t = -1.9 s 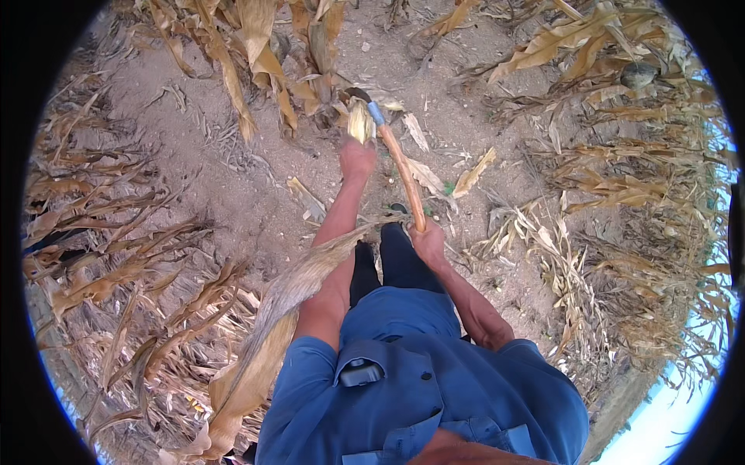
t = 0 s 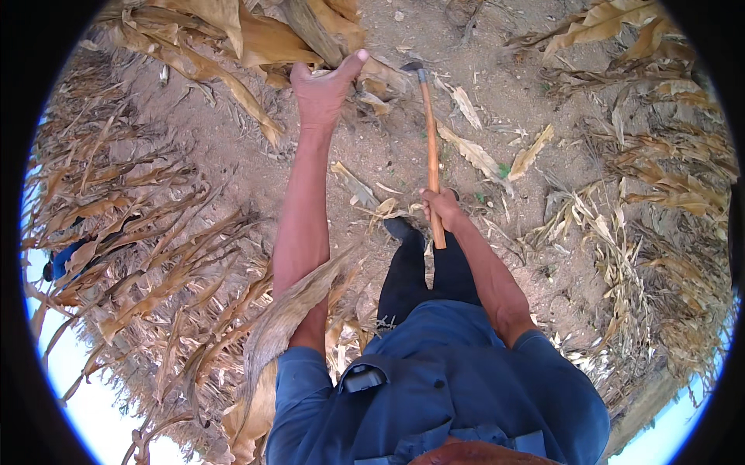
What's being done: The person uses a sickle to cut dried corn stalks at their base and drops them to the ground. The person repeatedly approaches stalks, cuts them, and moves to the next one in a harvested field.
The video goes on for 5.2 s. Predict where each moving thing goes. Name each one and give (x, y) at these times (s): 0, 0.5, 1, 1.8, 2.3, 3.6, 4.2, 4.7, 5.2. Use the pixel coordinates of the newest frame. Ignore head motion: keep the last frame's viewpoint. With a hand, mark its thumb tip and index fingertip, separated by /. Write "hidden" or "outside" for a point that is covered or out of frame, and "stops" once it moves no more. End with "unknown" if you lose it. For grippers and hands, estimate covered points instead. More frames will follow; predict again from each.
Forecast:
sickle with wooden handle: (432, 139) (408, 166) (475, 209) (545, 305) hidden (541, 217) (529, 214) (609, 168) (521, 176)
dried corn stalk: (326, 49) (277, 181) (295, 145) (555, 218) (580, 289) (433, 195) (438, 187) (451, 76) (406, 40)
left hand: (360, 60)/(324, 50) (294, 153)/(303, 149) (357, 104)/(372, 107) (592, 246)/(586, 239) (610, 306)/(607, 293) (518, 250)/(517, 233) (476, 193)/(481, 201) (439, 36)/(429, 51) (400, 204)/(398, 209)
right hand: (422, 190)/(426, 196) (405, 195)/(411, 200) (465, 229)/(466, 234) (522, 300)/(523, 304) (539, 283)/(533, 281) (518, 255)/(521, 260) (515, 255)/(519, 260) (574, 205)/(574, 205) (505, 214)/(507, 216)

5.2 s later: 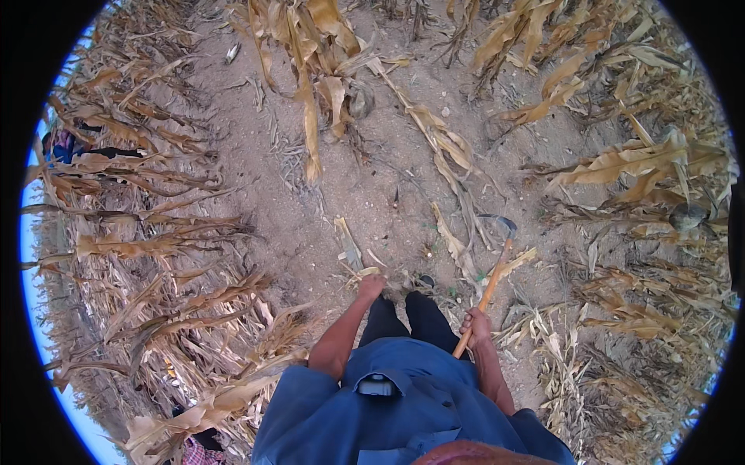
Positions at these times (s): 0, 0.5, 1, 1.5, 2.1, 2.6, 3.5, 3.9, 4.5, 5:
sickle with wooden handle: (492, 282) (421, 170) (392, 210) (399, 198) (452, 141) (447, 109) (459, 235) (426, 189) (369, 184) (373, 179)
corn ear in grey husk: (359, 100) (359, 100) (359, 100) (344, 115) (324, 116) (313, 119) (223, 161) (224, 65) hidden hidden
dried corn stalk: (312, 46) (312, 46) (312, 46) (312, 46) (312, 46) (312, 46) (312, 46) (307, 59) (271, 96) (246, 179)
left hand: (386, 276)/(382, 279) (358, 285)/(359, 288) (344, 245)/(337, 239) (344, 144)/(331, 135) (314, 131)/(327, 141) (301, 133)/(315, 146) (219, 175)/(230, 176) (320, 62)/(294, 46) (290, 72)/(276, 73) (255, 176)/(251, 165)
right hand: (470, 310)/(471, 312) (398, 236)/(400, 235) (390, 282)/(393, 280) (404, 295)/(405, 293) (429, 270)/(431, 269) (424, 219)/(429, 215) (457, 289)/(459, 291) (420, 232)/(422, 233) (363, 201)/(366, 203) (367, 203)/(370, 203)

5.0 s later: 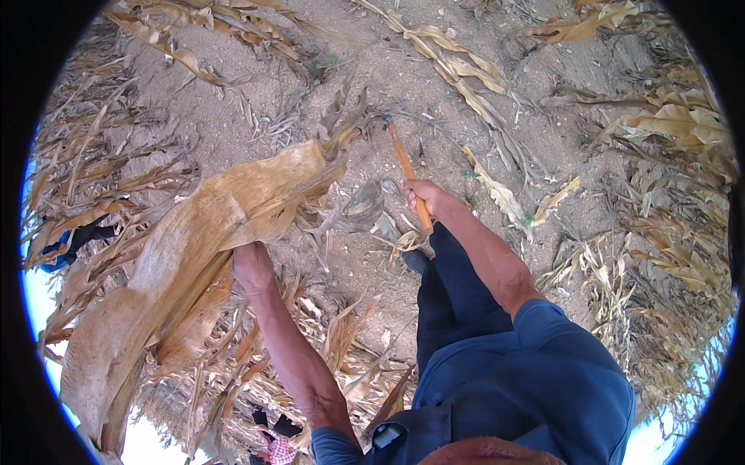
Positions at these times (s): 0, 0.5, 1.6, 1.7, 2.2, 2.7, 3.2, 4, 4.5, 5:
sickle with wooden handle: (403, 157) (383, 154) (504, 288) (516, 312) (534, 301) (549, 290) (563, 280) (557, 194) (425, 192) (369, 309)
dried corn stalk: (239, 232) (188, 207) (686, 231) (671, 202) (620, 164) (547, 146) (399, 119) stops
left hand: (248, 231)/(237, 217) (210, 206)/(195, 195) (650, 197)/(633, 166) (643, 201)/(631, 178) (599, 201)/(579, 183) (553, 190)/(530, 189) (438, 233)/(421, 228) (399, 308)/(392, 306) (365, 385)/(363, 382) outside
right hand: (402, 189)/(407, 190) (381, 185)/(383, 185) (490, 306)/(494, 313) (499, 326)/(502, 331) (495, 343)/(496, 347) (514, 338)/(515, 342) (540, 300)/(543, 304) (551, 234)/(556, 239) (477, 220)/(479, 218) (427, 313)/(429, 308)

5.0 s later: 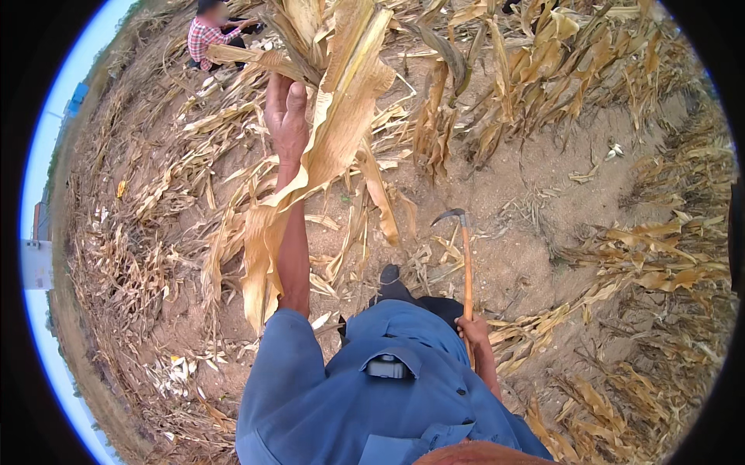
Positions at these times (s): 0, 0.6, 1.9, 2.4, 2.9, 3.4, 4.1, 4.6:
sickle with wooden handle: (468, 277) (447, 265) (426, 264) (425, 229) (390, 231) (420, 189) (436, 241) (453, 255)
dried corn stalk: (305, 64) (319, 60) (229, 208) (111, 270) (129, 251) (238, 245) (248, 209) (273, 184)
left hand: (299, 85)/(284, 66) (340, 64)/(338, 52) (204, 193)/(209, 209) (65, 289)/(78, 304) (102, 238)/(106, 251) (241, 263)/(239, 258) (235, 211)/(220, 201) (332, 299)/(334, 296)
right hand: (457, 321)/(460, 322) (435, 307)/(438, 310) (410, 295)/(412, 295) (413, 271)/(415, 272) (390, 260)/(393, 261) (415, 243)/(417, 244) (425, 286)/(427, 287) (432, 285)/(435, 288)

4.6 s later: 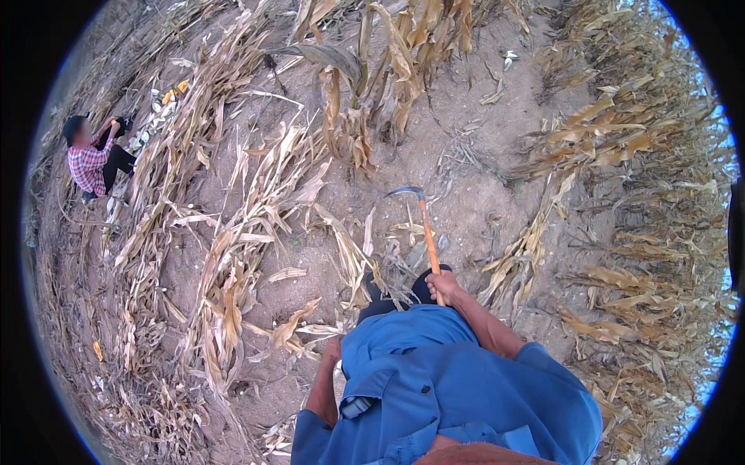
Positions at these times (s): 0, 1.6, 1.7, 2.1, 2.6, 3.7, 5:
sickle with wooden handle: (430, 242) (387, 185) (388, 185) (428, 189) (389, 212) (443, 196) (425, 115)
dried corn stalk: (349, 99) (319, 140) (319, 142) (244, 149) (173, 185) (275, 187) hidden
dried corn stalk: (407, 58) (407, 58) (407, 58) (407, 58) (407, 58) (407, 58) (392, 6)
left hand: (346, 341)/(345, 337) (327, 104)/(334, 115) (326, 108)/(334, 118) (216, 131)/(231, 140) (151, 86)/(152, 112) (292, 292)/(289, 290) (449, 0)/outside
right hand: (427, 279)/(431, 280) (393, 206)/(397, 208) (395, 206)/(399, 208) (441, 214)/(444, 214) (416, 237)/(418, 235) (428, 224)/(432, 226) (428, 157)/(429, 159)

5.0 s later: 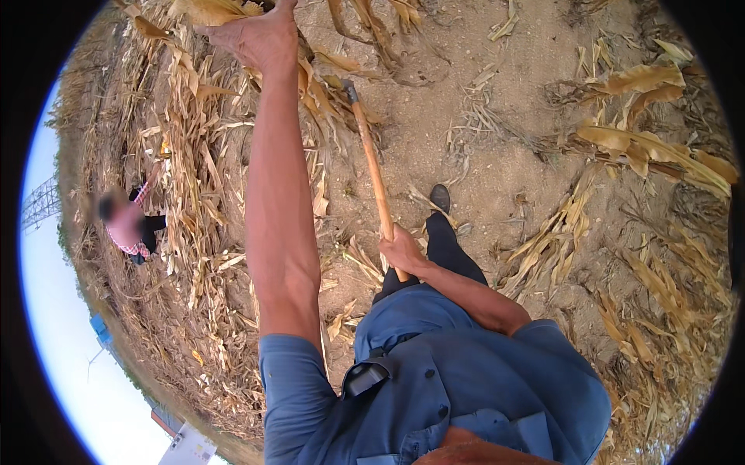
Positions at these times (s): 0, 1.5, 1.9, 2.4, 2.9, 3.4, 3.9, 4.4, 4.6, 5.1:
sickle with wooden handle: (372, 169) (388, 197) (417, 267) (425, 255) (425, 268) (438, 254) (475, 206) (511, 187) (506, 190) (461, 141)
dried corn stalk: (262, 23) (237, 282) (183, 374) (178, 364) (277, 223) (277, 223) (277, 223) (277, 223) (277, 223) hidden
left hand: outside/(203, 39) (233, 272)/(224, 274) (172, 358)/(164, 352) (188, 362)/(170, 359) (292, 342)/(282, 340) (350, 324)/(345, 314) (346, 274)/(338, 265) (362, 213)/(353, 196) (347, 141)/(332, 123) outside
right hand: (382, 241)/(386, 239) (389, 226)/(393, 228) (411, 264)/(414, 269) (415, 271)/(417, 274) (415, 281)/(418, 287) (425, 262)/(428, 267) (458, 220)/(463, 227) (495, 197)/(499, 204) (491, 197)/(495, 203) (450, 158)/(457, 163)

